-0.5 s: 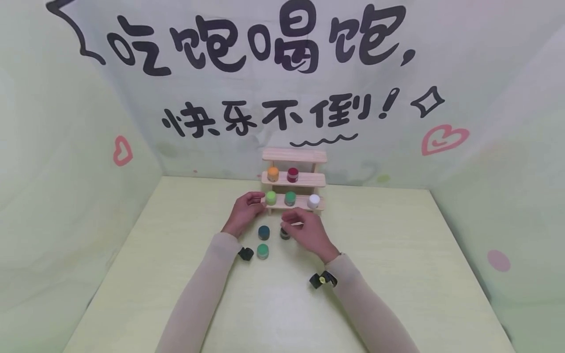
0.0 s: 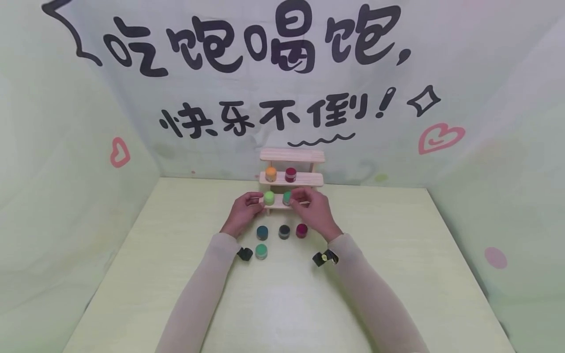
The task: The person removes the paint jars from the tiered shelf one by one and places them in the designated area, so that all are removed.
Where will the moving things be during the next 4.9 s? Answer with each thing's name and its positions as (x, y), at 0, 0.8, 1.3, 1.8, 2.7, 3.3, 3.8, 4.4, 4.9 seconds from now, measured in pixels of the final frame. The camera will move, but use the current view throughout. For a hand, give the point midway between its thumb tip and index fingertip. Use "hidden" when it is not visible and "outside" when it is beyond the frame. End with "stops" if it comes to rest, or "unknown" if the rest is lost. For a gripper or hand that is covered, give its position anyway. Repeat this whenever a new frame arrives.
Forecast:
dark red paint jar: (290, 175) (290, 175) (290, 174) (294, 176) (296, 192) (294, 210) (289, 226) (287, 241) (285, 249)
right hand: (292, 197) (295, 173) (291, 171) (293, 175) (295, 192) (292, 211) (288, 226) (286, 245) (283, 251)

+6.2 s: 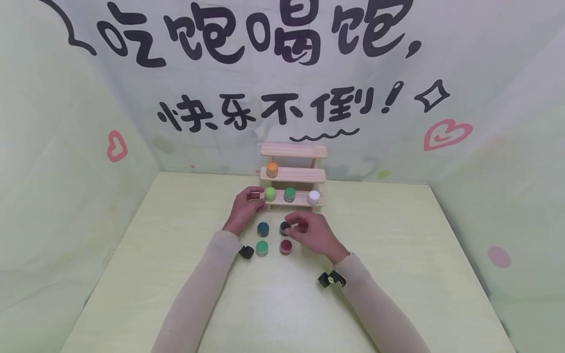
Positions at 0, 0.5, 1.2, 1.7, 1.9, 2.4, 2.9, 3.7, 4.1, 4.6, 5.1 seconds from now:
orange paint jar: (272, 170) (272, 170) (272, 170) (272, 170) (272, 170) (272, 169) (276, 173) (285, 186) (294, 198) (299, 211) (306, 225)
right hand: (286, 227) (283, 209) (278, 183) (276, 169) (275, 167) (271, 168) (274, 172) (284, 187) (294, 197) (297, 211) (306, 225)

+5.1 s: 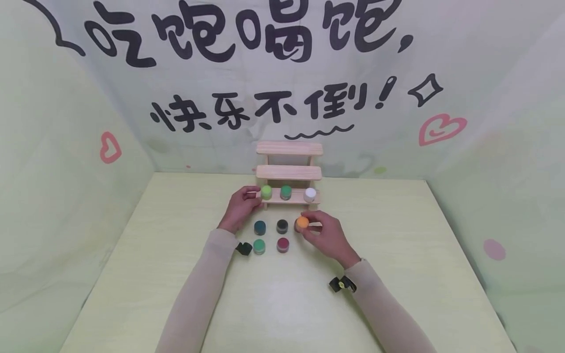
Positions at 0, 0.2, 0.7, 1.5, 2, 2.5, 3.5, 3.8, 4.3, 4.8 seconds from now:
orange paint jar: (302, 224) (303, 229) (301, 242) stops
right hand: (302, 224) (302, 230) (302, 244) (301, 245) (304, 235) (308, 216) (310, 193) (310, 193) (310, 196) (307, 203)

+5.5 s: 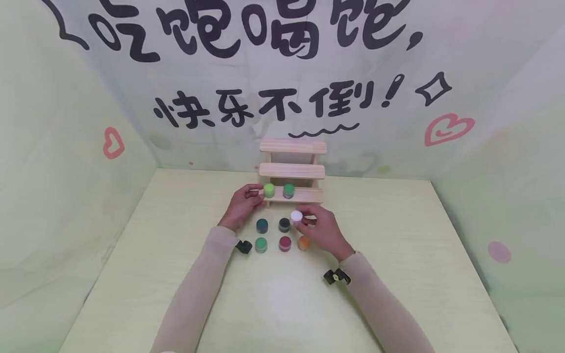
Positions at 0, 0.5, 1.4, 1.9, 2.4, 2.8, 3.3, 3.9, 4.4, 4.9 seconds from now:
white paint jar: (297, 217) (284, 230) (266, 258) (259, 263) stops
right hand: (296, 218) (283, 232) (265, 260) (257, 267) (257, 266) (263, 253) (274, 235) (285, 209) (293, 196) (290, 191)

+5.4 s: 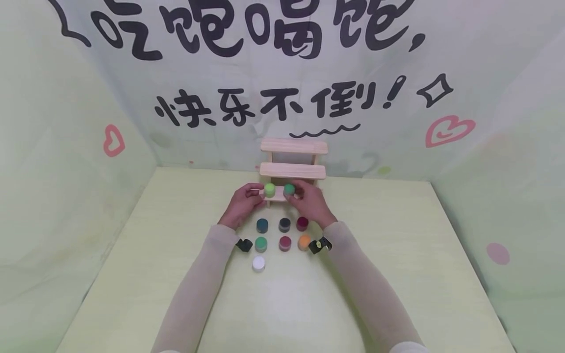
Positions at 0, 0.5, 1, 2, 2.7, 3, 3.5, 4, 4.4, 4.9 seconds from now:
green paint jar: (290, 190) (290, 192) (291, 194) (294, 205) (294, 226) (294, 236) (291, 249) (288, 260) (286, 264) (286, 265)
right hand: (288, 188) (289, 191) (290, 193) (294, 205) (294, 228) (294, 237) (290, 252) (288, 262) (285, 269) (285, 269)

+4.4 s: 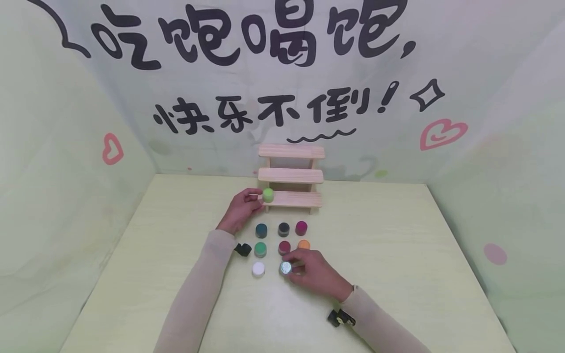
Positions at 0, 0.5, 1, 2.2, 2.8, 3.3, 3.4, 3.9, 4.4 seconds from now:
right hand: (285, 272) (285, 272) (286, 267) (285, 227) (280, 207) (275, 195) (274, 194) (268, 193) (268, 195)

